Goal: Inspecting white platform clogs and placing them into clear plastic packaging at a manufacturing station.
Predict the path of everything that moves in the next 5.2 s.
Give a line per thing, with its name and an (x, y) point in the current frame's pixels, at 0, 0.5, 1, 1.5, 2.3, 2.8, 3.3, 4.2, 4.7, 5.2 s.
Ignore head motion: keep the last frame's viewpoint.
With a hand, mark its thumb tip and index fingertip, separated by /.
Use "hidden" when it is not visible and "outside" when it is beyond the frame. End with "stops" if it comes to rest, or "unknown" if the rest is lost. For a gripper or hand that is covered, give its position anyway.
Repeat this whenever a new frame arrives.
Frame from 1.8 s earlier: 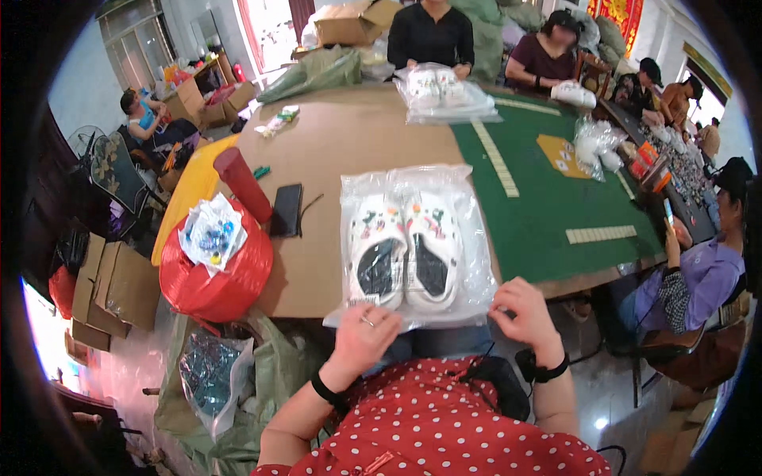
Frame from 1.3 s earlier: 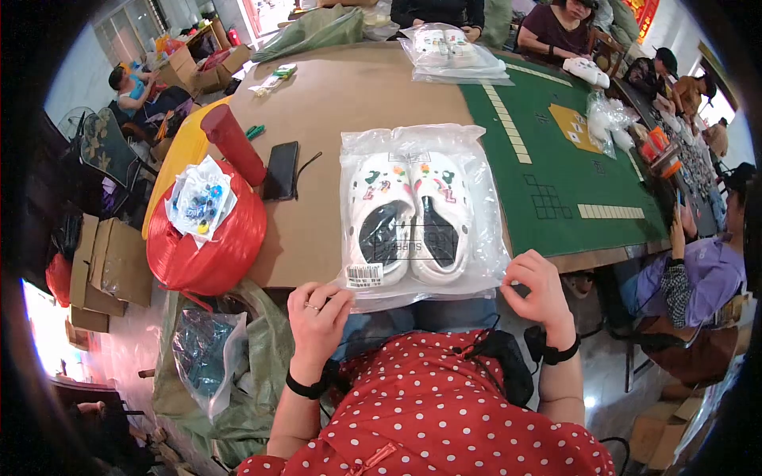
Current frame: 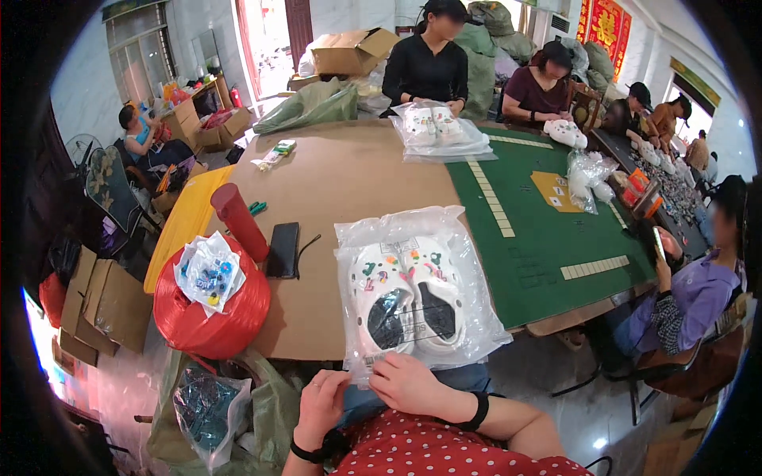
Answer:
left hand: (345, 384)/(348, 377) (324, 367)/(324, 360) (430, 393)/(436, 373) (444, 373)/(450, 366) (342, 380)/(344, 370) (345, 381)/(345, 376) (335, 377)/(331, 374) (349, 381)/(348, 374) (472, 381)/(475, 363) (460, 369)/(461, 365)
right hand: (377, 392)/(375, 383) (458, 370)/(463, 365) (488, 360)/(492, 349) (487, 360)/(494, 355) (494, 357)/(499, 346) (376, 397)/(377, 380) (388, 385)/(389, 379) (496, 359)/(500, 349) (490, 361)/(493, 356) (489, 357)/(493, 354)

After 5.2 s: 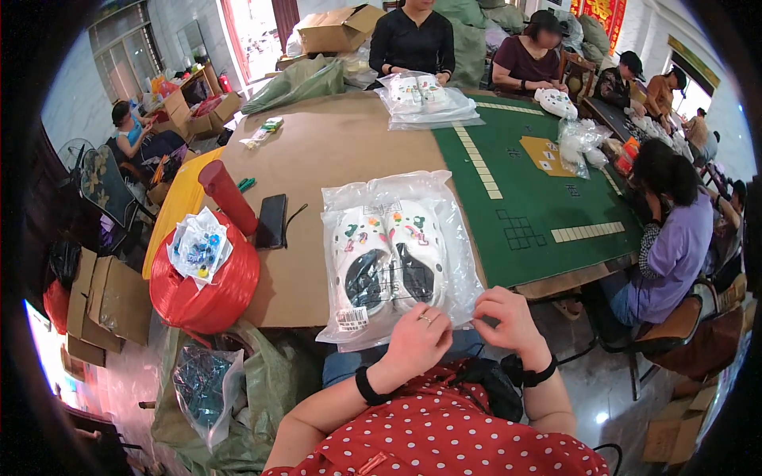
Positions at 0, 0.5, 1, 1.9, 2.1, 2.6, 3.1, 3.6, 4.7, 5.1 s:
left hand: (448, 333)/(448, 328) (437, 334)/(438, 330) (353, 342)/(355, 338) (351, 345)/(347, 340) (338, 343)/(334, 338) (327, 346)/(328, 340) (333, 349)/(333, 345) (320, 346)/(320, 340) (355, 349)/(362, 335) (442, 342)/(446, 331)
right hand: (477, 321)/(480, 317) (466, 326)/(466, 319) (475, 316)/(477, 311) (452, 331)/(453, 324) (454, 332)/(455, 327) (441, 339)/(437, 327) (353, 357)/(346, 346) (377, 356)/(367, 347) (466, 328)/(471, 314) (463, 333)/(467, 324)

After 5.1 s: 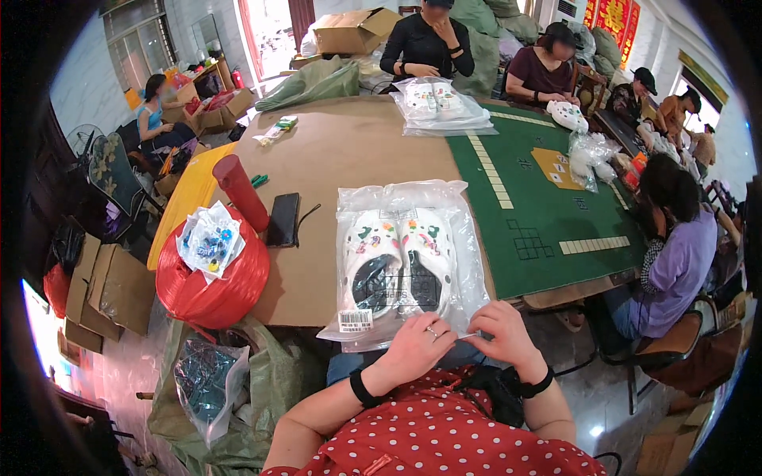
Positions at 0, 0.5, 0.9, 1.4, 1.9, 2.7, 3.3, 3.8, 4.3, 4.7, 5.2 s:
left hand: (449, 347)/(453, 337) (394, 344)/(395, 339) (345, 341)/(345, 338) (331, 341)/(329, 337) (349, 346)/(350, 342) (334, 343)/(333, 339) (313, 333)/(310, 330) (415, 357)/(416, 339) (451, 343)/(452, 334) (427, 343)/(427, 339) (351, 338)/(351, 333)
right hand: (470, 339)/(475, 331) (471, 334)/(481, 328) (471, 330)/(481, 325) (482, 317)/(491, 313) (409, 350)/(406, 338) (409, 347)/(414, 341) (455, 334)/(458, 327) (464, 334)/(467, 328) (463, 338)/(468, 332) (470, 331)/(477, 326) (478, 321)/(489, 317)

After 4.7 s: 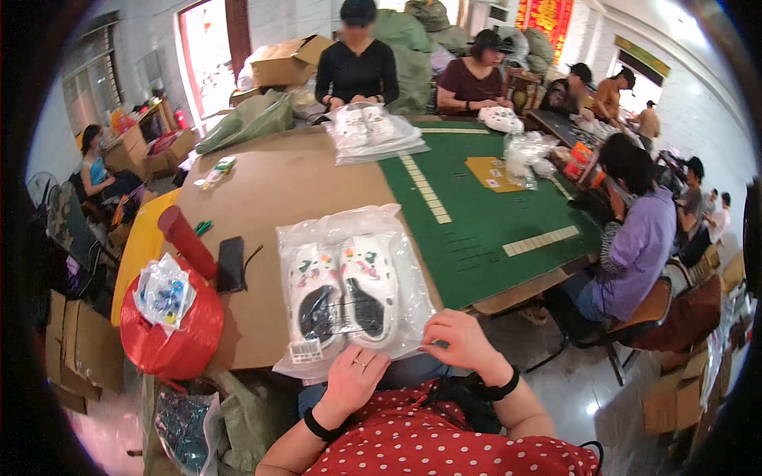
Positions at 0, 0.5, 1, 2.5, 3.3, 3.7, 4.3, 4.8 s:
left hand: (385, 365)/(384, 362) (311, 371)/(310, 366) (290, 371)/(288, 369) (298, 380)/(296, 376) (281, 369)/(278, 351) (315, 359)/(294, 329) stops
right hand: (425, 347)/(431, 341) (431, 336)/(441, 330) (432, 335)/(440, 330) (345, 382)/(348, 375) (417, 339)/(420, 317) (409, 320)/(409, 296) stops

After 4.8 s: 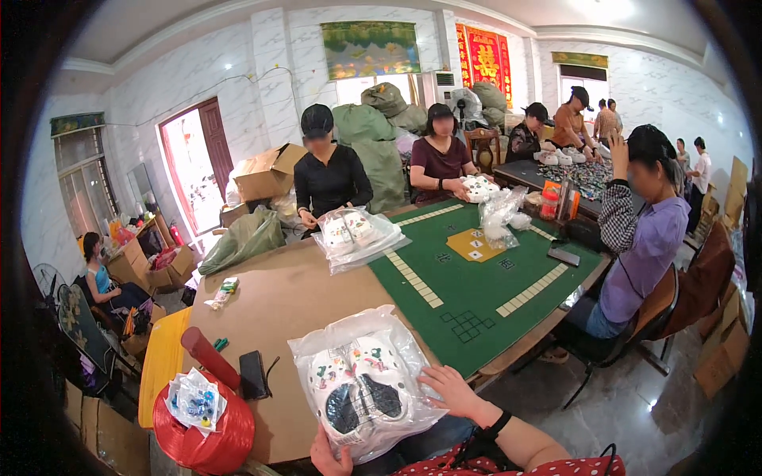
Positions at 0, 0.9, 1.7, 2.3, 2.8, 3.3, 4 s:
left hand: (345, 444)/(320, 427) (345, 445)/(320, 428) (343, 444)/(321, 426) (352, 448)/(317, 421) (399, 445)/(396, 418) (401, 439)/(398, 407) (374, 466)/(373, 457)
right hand: (424, 399)/(419, 378) (423, 399)/(418, 377) (419, 421)/(408, 397) (467, 374)/(467, 368) (436, 425)/(422, 391) (436, 420)/(419, 393) (447, 405)/(433, 383)

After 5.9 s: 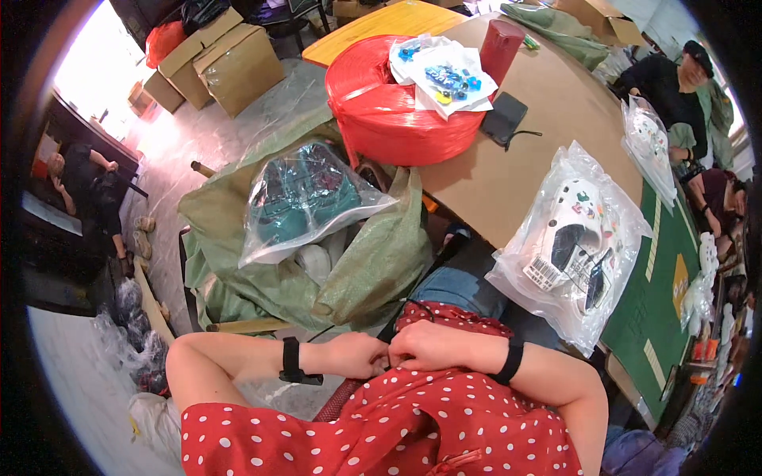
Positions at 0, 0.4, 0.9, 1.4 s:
left hand: (382, 372)/(383, 363) (385, 375)/(397, 364) (395, 319)/(391, 313) (376, 374)/(382, 366)
right hand: (403, 365)/(401, 361) (421, 341)/(416, 338) (415, 363)/(417, 357) (420, 358)/(422, 347)

